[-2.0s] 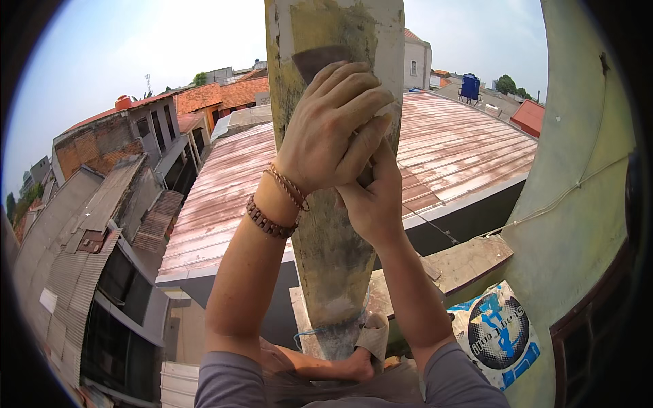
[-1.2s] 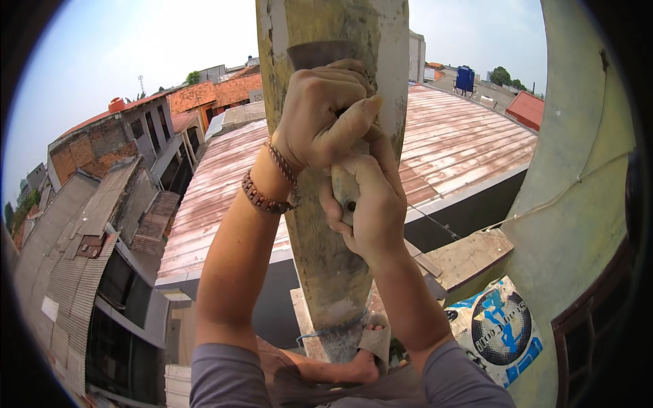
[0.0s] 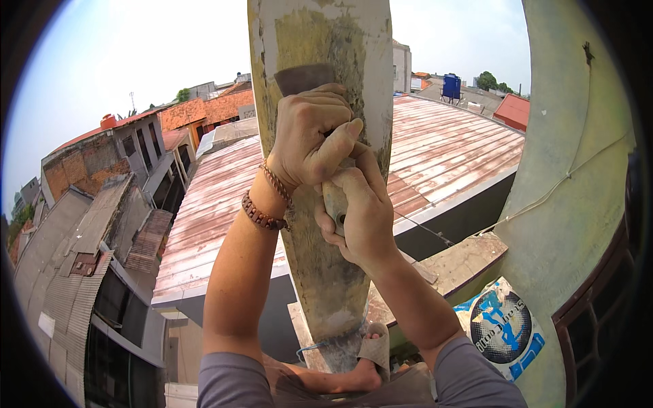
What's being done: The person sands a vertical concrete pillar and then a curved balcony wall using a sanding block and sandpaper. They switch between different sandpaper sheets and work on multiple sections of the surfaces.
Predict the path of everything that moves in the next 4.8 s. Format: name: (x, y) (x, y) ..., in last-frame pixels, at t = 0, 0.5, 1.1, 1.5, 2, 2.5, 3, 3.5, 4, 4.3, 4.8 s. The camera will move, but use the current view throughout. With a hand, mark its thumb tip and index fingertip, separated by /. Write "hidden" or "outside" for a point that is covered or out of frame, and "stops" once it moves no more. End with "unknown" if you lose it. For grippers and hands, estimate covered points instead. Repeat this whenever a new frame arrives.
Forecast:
metal scraper with pale handle: (322, 143) (321, 111) (319, 96) (316, 84) (321, 140) (318, 155) (316, 152) (318, 147) (315, 150) (315, 145) (322, 135)
left hand: (355, 128)/(332, 137) (353, 88)/(330, 95) (351, 68)/(327, 80) (341, 65)/(331, 60) (353, 118)/(333, 130) (347, 136)/(328, 146) (348, 130)/(325, 142) (350, 122)/(327, 137) (346, 122)/(327, 137) (345, 118)/(324, 132) (357, 110)/(333, 126)
right hand: (336, 165)/(326, 144) (338, 119)/(323, 102) (334, 104)/(321, 88) (332, 94)/(319, 79) (336, 162)/(324, 145) (331, 176)/(321, 156) (333, 174)/(318, 156) (335, 169)/(321, 148) (330, 164)/(316, 146) (329, 160)/(316, 147) (337, 151)/(323, 135)

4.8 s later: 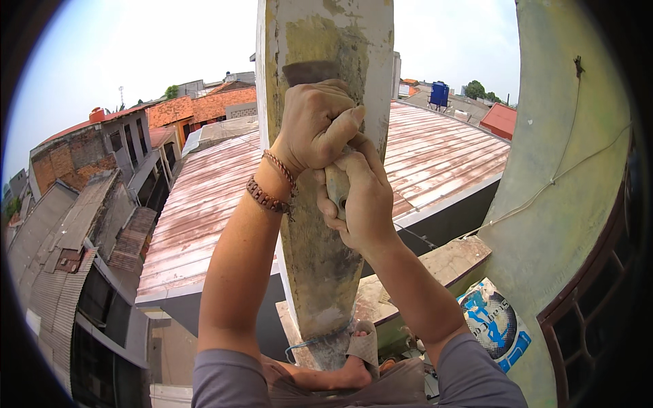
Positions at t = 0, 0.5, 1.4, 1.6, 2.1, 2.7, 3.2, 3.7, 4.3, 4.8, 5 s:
metal scraper with pale handle: (326, 135) (323, 113) (325, 104) (318, 124) (372, 337) (376, 324) (376, 321) (375, 320) (373, 318) (383, 321) (383, 318)
left hand: (360, 114)/(336, 127) (361, 83)/(339, 101) (360, 77)/(339, 83) (349, 105)/(330, 112) (339, 198)/(345, 163) (336, 159)/(320, 106) (303, 105)/(271, 50) (294, 105)/(268, 53) (334, 175)/(320, 131) (370, 179)/(376, 139) (366, 119)/(371, 77)
right hand: (340, 150)/(326, 135) (337, 120)/(322, 109) (339, 109)/(324, 99) (331, 145)/(322, 131) (374, 349)/(374, 342) (380, 338)/(381, 330) (380, 338)/(383, 327) (378, 338)/(381, 326) (378, 335)/(379, 324) (385, 338)/(388, 327) (385, 337)/(387, 326)

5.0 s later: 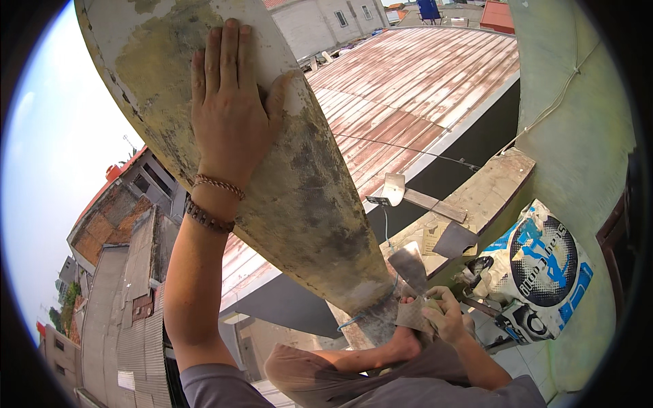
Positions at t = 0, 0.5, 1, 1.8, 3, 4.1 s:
metal scraper with pale handle: (420, 287) (420, 284) (422, 284) (417, 291) (529, 237) (549, 259)
dark grey and tan sandpaper sheets: (452, 240) (452, 240) (452, 240) (452, 240) (452, 240) (448, 277)
left hand: (281, 73)/(249, 25) (314, 111)/(285, 57) (272, 130)/(232, 82) (345, 273)/(360, 253) (407, 267)/(404, 248) (440, 286)/(428, 278)
right hand: (425, 310)/(427, 295) (425, 309)/(428, 295) (428, 307)/(431, 293) (425, 314)/(427, 301) (521, 255)/(525, 244) (544, 276)/(548, 264)

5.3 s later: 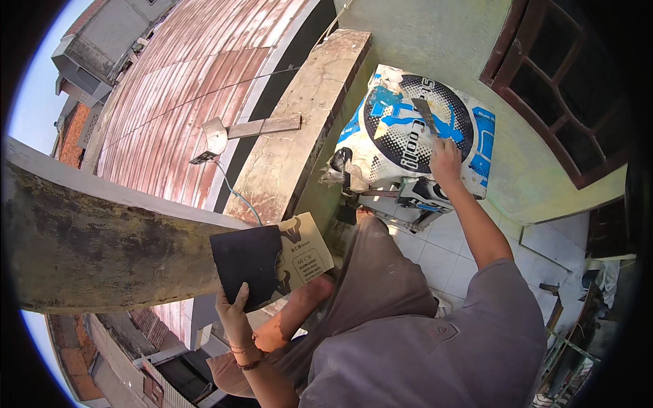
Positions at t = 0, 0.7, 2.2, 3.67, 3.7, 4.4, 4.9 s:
metal scraper with pale handle: (431, 126) (437, 139) (447, 150) (449, 146) (448, 145) (452, 146) (454, 145)
dark grey and tan sandpaper sheets: (267, 263) (212, 179) (284, 185) (273, 299) (275, 300) (287, 297) (283, 298)
left hand: (244, 283)/(237, 273) (159, 214)/(153, 202) (272, 211)/(263, 210) (287, 306)/(267, 304) (289, 306)/(269, 304) (299, 309)/(276, 297) (295, 310)/(276, 302)
right hand: (434, 148)/(431, 135) (434, 158)/(433, 148) (447, 171)/(445, 159) (441, 171)/(442, 156) (442, 171)/(443, 156) (459, 160)/(458, 148) (460, 160)/(459, 149)

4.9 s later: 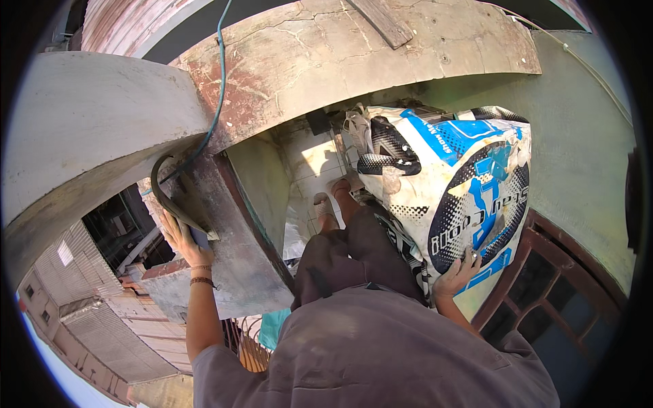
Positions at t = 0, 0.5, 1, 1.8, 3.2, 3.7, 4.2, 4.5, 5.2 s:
metal scraper with pale handle: (469, 243) (481, 237) (420, 273) (334, 288) (306, 267) (308, 268) (308, 269) (310, 272) (304, 263)
dark grey and tan sandpaper sheets: (188, 216) (174, 175) (258, 283) (255, 272) (264, 274) stops
left hand: (193, 228)/(178, 209) (183, 211)/(168, 194) (259, 296)/(264, 291) (272, 279)/(241, 266) (268, 278)/(245, 264) unknown
right hand: (458, 260)/(468, 248) (467, 250)/(472, 236) (413, 286)/(415, 266) (332, 291)/(333, 286) (292, 277)/(322, 261) (293, 276)/(324, 262) (296, 280)/(325, 265) (292, 280)/(321, 263) (292, 272)/(325, 260)

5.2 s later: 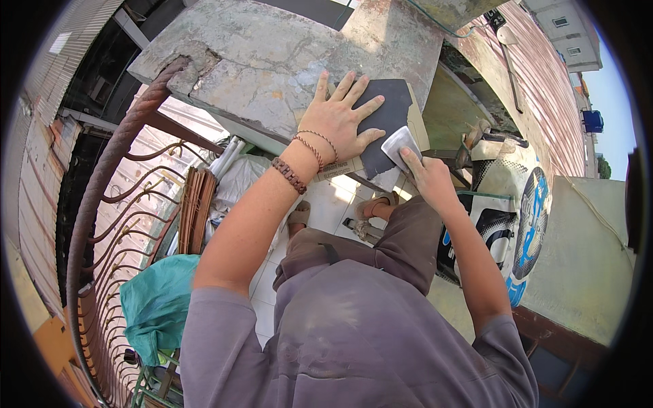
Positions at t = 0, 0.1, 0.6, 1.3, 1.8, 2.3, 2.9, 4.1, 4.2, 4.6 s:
metal scraper with pale handle: (412, 160) (408, 175) (406, 180) (412, 169) (407, 169) (404, 171) (405, 168) (401, 176) (415, 151) (405, 167)
right hand: (400, 154)/(419, 182) (400, 158)/(421, 185) (398, 170)/(420, 193) (403, 158)/(421, 187) (394, 164)/(412, 191) (394, 161)/(413, 185) (393, 158)/(414, 187) (394, 166)/(412, 191) (403, 142)/(417, 173) (396, 159)/(420, 185)

